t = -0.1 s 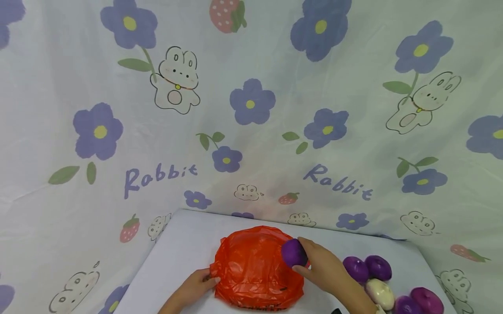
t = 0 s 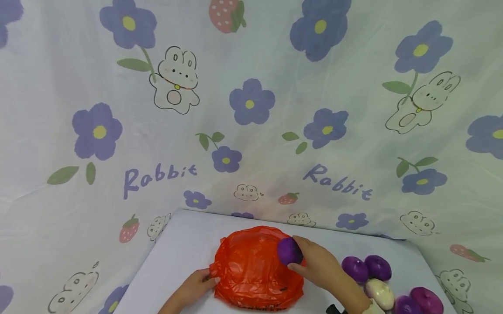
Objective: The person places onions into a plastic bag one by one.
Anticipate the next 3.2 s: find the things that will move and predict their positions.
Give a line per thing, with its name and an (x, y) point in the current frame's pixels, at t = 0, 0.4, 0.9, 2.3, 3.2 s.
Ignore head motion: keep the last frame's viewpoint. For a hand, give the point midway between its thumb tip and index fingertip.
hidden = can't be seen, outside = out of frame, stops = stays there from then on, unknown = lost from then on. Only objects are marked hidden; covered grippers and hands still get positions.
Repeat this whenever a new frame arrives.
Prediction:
purple onion: (289, 251) (269, 246) (253, 245) (246, 244) (245, 244)
right hand: (283, 255) (262, 250) (246, 249) (240, 248) (251, 252)

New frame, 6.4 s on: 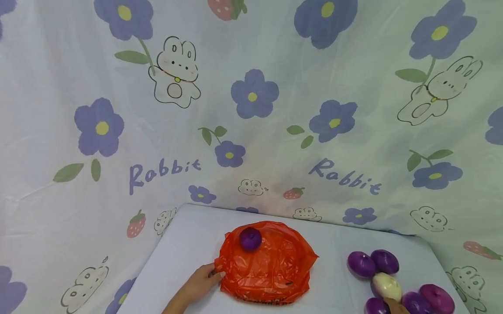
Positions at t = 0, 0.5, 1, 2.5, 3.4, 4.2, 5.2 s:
purple onion: hidden hidden hidden (307, 253) (272, 246) (268, 238) (268, 236)

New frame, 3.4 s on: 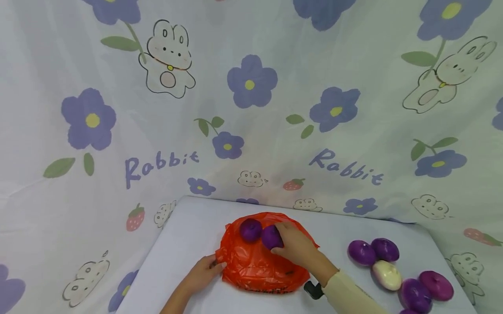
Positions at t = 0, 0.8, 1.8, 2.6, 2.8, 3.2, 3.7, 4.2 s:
purple onion: (273, 237) (269, 229) stops
right hand: (265, 240) (263, 232) (264, 235) (269, 237) (276, 241) (306, 257) (351, 275) (379, 299)

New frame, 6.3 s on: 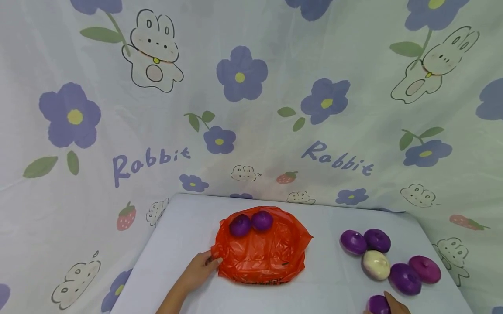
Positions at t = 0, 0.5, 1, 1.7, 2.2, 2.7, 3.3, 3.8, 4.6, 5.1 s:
purple onion: hidden hidden hidden (343, 268) (324, 251) (304, 238) (286, 230) (279, 234) stops

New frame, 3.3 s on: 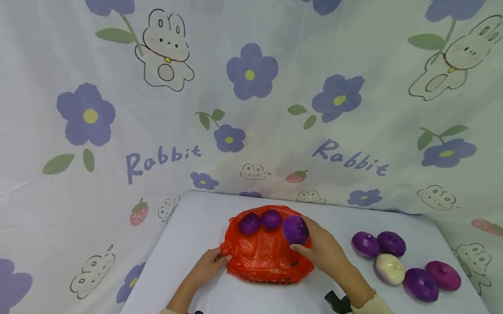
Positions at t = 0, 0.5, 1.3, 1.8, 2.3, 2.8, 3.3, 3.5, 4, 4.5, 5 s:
right hand: (289, 234) (283, 237) (284, 239) (284, 237) (284, 233) (284, 231) (286, 232) (286, 232) (289, 230) (306, 234) (337, 242)

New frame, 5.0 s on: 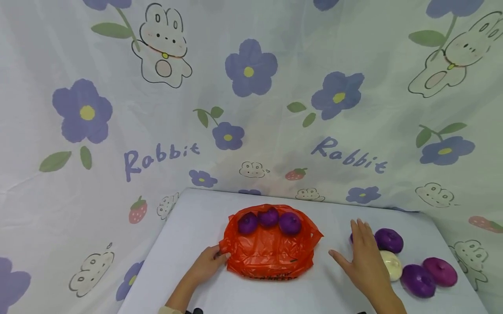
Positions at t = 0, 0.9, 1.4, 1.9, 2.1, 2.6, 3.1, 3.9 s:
right hand: (335, 239) (392, 264) (396, 273) (413, 281) (413, 282) (414, 285) (410, 282) (407, 280)

